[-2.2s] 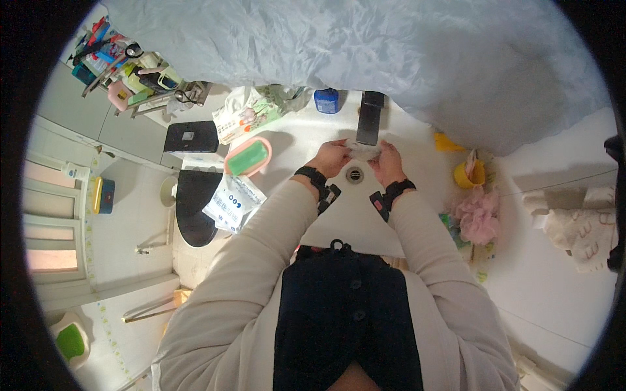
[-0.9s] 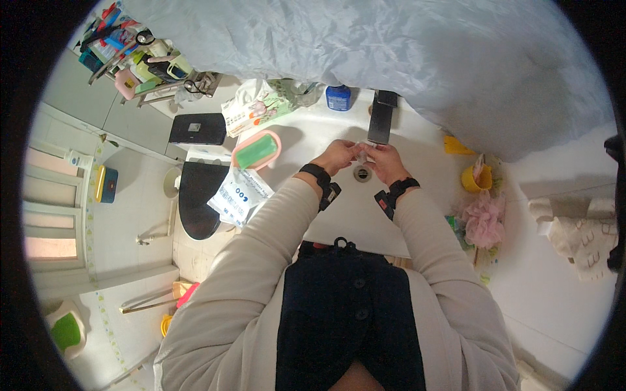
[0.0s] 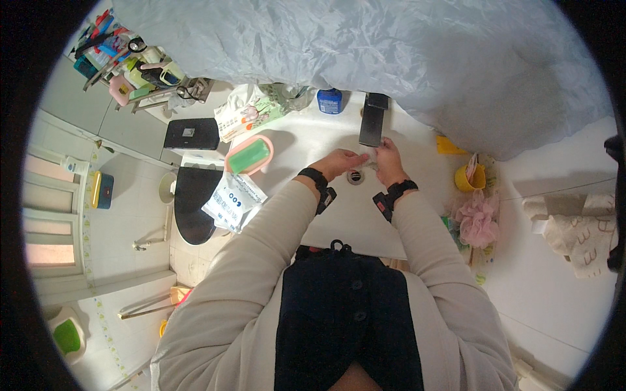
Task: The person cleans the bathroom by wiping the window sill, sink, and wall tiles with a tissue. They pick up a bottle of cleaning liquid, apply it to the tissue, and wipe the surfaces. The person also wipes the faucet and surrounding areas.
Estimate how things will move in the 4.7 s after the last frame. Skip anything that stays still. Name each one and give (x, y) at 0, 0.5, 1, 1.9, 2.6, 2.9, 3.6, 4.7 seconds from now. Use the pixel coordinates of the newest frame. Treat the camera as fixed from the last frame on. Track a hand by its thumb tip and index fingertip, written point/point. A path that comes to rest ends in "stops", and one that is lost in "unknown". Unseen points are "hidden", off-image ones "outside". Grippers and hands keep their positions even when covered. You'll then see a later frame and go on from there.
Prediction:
left hand: (367, 156)/(361, 165) (363, 153)/(363, 150) (362, 150)/(355, 140) (369, 157)/(362, 148) (371, 148)/(369, 143) (367, 150)/(364, 143) (374, 151)/(366, 154) (370, 153)/(367, 145)

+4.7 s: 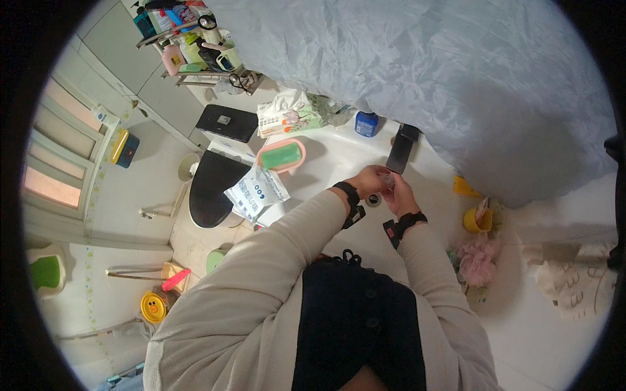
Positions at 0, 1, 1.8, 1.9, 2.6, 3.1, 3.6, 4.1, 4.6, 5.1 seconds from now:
white wet tissue: (387, 182) (382, 178) (384, 190) (386, 186) (385, 184) hidden hidden hidden (280, 115) (200, 150)
left hand: (391, 179)/(390, 171) (366, 168)/(360, 162) (359, 173)/(356, 169) (358, 175)/(356, 172) (336, 206)/(337, 199) (213, 226)/(217, 222) (210, 223)/(212, 221) (175, 244)/(176, 239) (162, 315)/(163, 314) (148, 312)/(149, 310)
right hand: (392, 171)/(386, 171) (390, 164)/(383, 165) (392, 175)/(384, 179) (389, 173)/(383, 180) (381, 182)/(386, 188) (392, 168)/(401, 169) (415, 143)/(426, 122) (391, 147)/(395, 140) (278, 124)/(273, 112) (200, 156)/(196, 145)

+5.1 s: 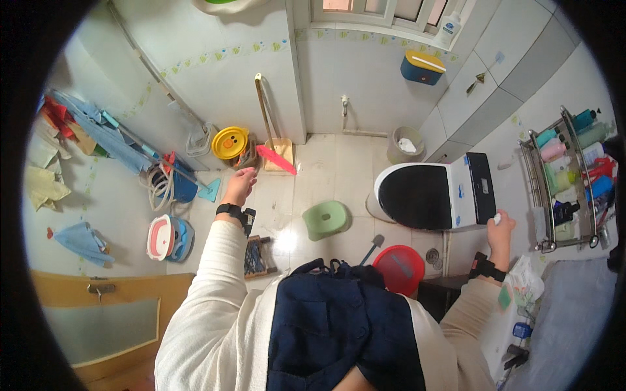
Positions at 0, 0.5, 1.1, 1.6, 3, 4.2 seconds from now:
white wet tissue: (497, 219) (469, 183) (402, 111) (391, 90) (463, 100) (524, 73)
left hand: (253, 171)/(254, 169) (311, 123)/(310, 124) (394, 98)/(391, 100) (389, 86)/(387, 85) (466, 89)/(465, 93) (514, 60)/(512, 56)
right hand: (493, 222)/(498, 211) (466, 187)/(473, 183) (404, 113)/(405, 109) (395, 95)/(397, 96) (465, 111)/(468, 112) (533, 86)/(536, 90)

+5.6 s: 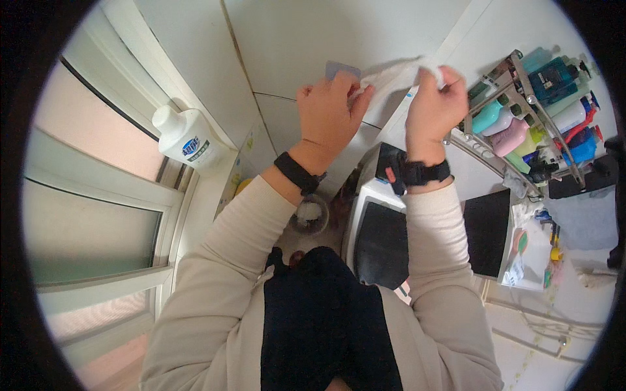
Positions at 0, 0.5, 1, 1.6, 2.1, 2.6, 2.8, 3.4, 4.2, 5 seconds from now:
white wet tissue: (396, 74) (396, 66) (386, 62) (367, 76) (348, 71) (345, 42) (355, 69) (350, 53) (370, 105) (358, 149)
left hand: (370, 92)/(354, 90) (363, 87)/(349, 86) (355, 88)/(342, 90) (323, 75)/(311, 76) (315, 76)/(304, 77) (321, 70)/(309, 72) (324, 73)/(309, 73) (328, 76)/(314, 76) (331, 92)/(320, 86) (345, 163)/(337, 160)
right hand: (423, 69)/(433, 72) (420, 68)/(430, 75) (402, 69)/(417, 75) (408, 81)/(413, 75) (386, 57)/(401, 35) (379, 45)/(407, 21) (390, 62)/(418, 45) (375, 50)/(407, 35) (409, 115)/(412, 114) (370, 142)/(374, 148)

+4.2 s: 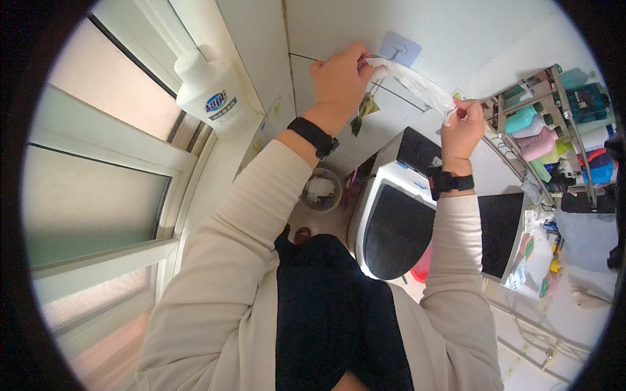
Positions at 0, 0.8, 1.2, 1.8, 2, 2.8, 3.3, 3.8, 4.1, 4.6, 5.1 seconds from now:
white wet tissue: (415, 85) (390, 128) (387, 132) (410, 108) (406, 112) (365, 113) (360, 65) (349, 47) outside (288, 61) outside
left hand: (377, 65)/(364, 57) (376, 141)/(369, 137) (374, 141)/(364, 136) (376, 131)/(367, 125) (375, 129)/(369, 122) (342, 102)/(334, 100) (349, 59)/(352, 60) (334, 42)/(335, 39) (310, 68)/(300, 62) (307, 123)/(303, 121) (299, 144)/(294, 140)
right hand: (450, 103)/(454, 102) (401, 123)/(405, 130) (400, 123)/(405, 131) (431, 99)/(441, 108) (425, 101)/(432, 111) (374, 113)/(379, 116) (353, 63)/(349, 75) (346, 41)/(346, 46) outside (293, 66)/(289, 61) (251, 4)/outside

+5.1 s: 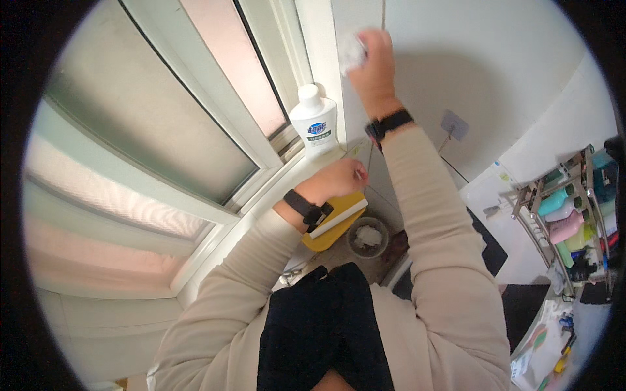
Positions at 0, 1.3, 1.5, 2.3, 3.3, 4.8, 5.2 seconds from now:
white wet tissue: (351, 53) (363, 109) (350, 128) (300, 140) hidden (334, 149) (379, 142)
white cleaning liquid bottle: (315, 122) (316, 121) (316, 121) (310, 99) (280, 134) (294, 112) (310, 115)
left hand: (365, 183)/(363, 180) (324, 146)/(297, 131) (327, 136)/(300, 112) (324, 125)/(303, 110) (307, 142)/(285, 128) (315, 126)/(291, 110) (324, 127)/(299, 115)
right hand: (357, 63)/(359, 46) (365, 119)/(359, 109) (356, 128)/(349, 113) (300, 127)/(288, 113) (347, 128)/(329, 110) (341, 159)/(340, 158) (382, 145)/(384, 143)

